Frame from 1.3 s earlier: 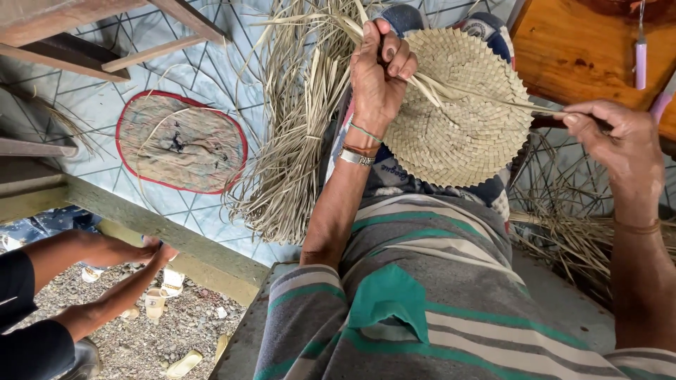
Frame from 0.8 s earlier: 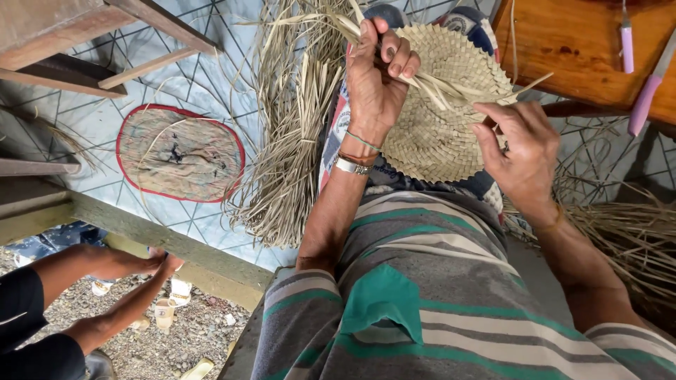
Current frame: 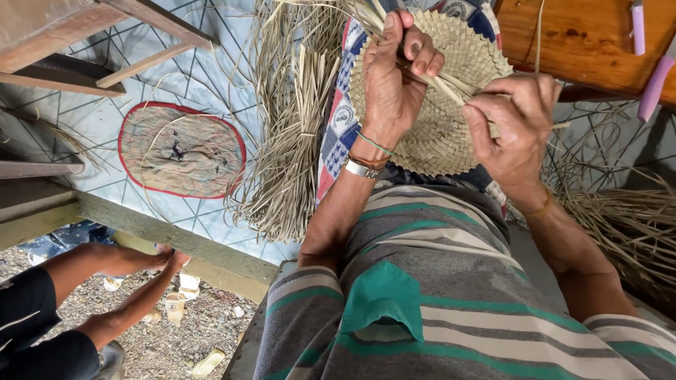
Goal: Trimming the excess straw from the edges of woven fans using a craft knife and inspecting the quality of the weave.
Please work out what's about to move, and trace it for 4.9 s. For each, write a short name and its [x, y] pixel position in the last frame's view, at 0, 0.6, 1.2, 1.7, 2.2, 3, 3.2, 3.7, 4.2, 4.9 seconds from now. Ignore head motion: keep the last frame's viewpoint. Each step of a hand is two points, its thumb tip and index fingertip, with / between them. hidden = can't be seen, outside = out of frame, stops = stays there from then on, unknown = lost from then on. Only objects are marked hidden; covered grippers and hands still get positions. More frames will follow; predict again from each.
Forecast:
bunch of straw strips: [404, 55] [426, 37] [428, 46] [420, 60] [576, 67] [546, 51] [569, 46] [561, 49] [568, 50] [569, 49]
left hand: [393, 19]/[410, 21] [400, 18]/[418, 24] [418, 22]/[439, 29] [417, 23]/[439, 34] [543, 133]/[516, 130] [489, 90]/[491, 108] [497, 91]/[499, 110] [503, 91]/[508, 103] [515, 91]/[520, 55] [498, 89]/[519, 85]
right hand: [467, 105]/[474, 102] [561, 103]/[572, 78] [441, 114]/[461, 108] [488, 150]/[501, 144] [519, 74]/[497, 57] [577, 41]/[599, 14] [557, 29]/[571, 10] [534, 44]/[531, 28] [544, 64]/[560, 49] [497, 89]/[480, 85]

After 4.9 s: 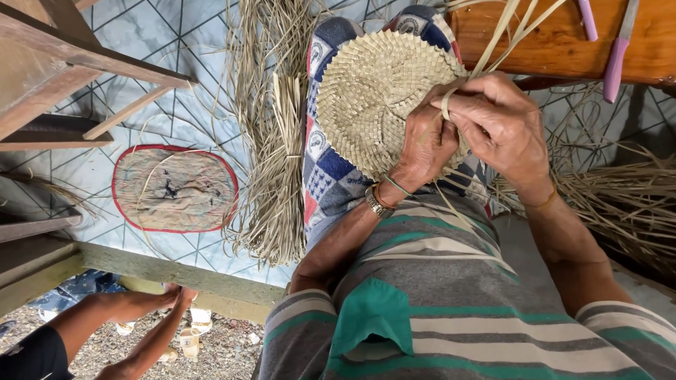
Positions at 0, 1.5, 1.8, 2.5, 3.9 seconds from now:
bunch of straw strips: [465, 93] hidden hidden hidden outside
round woven straw fan: [393, 107] [393, 107] [393, 107] [393, 107] [406, 112]
large knife with pink-purple handle: [622, 41] [622, 41] [617, 49] [611, 1] outside
right hand: [445, 105]/[429, 103] [646, 2]/outside outside outside [430, 66]/[430, 50]

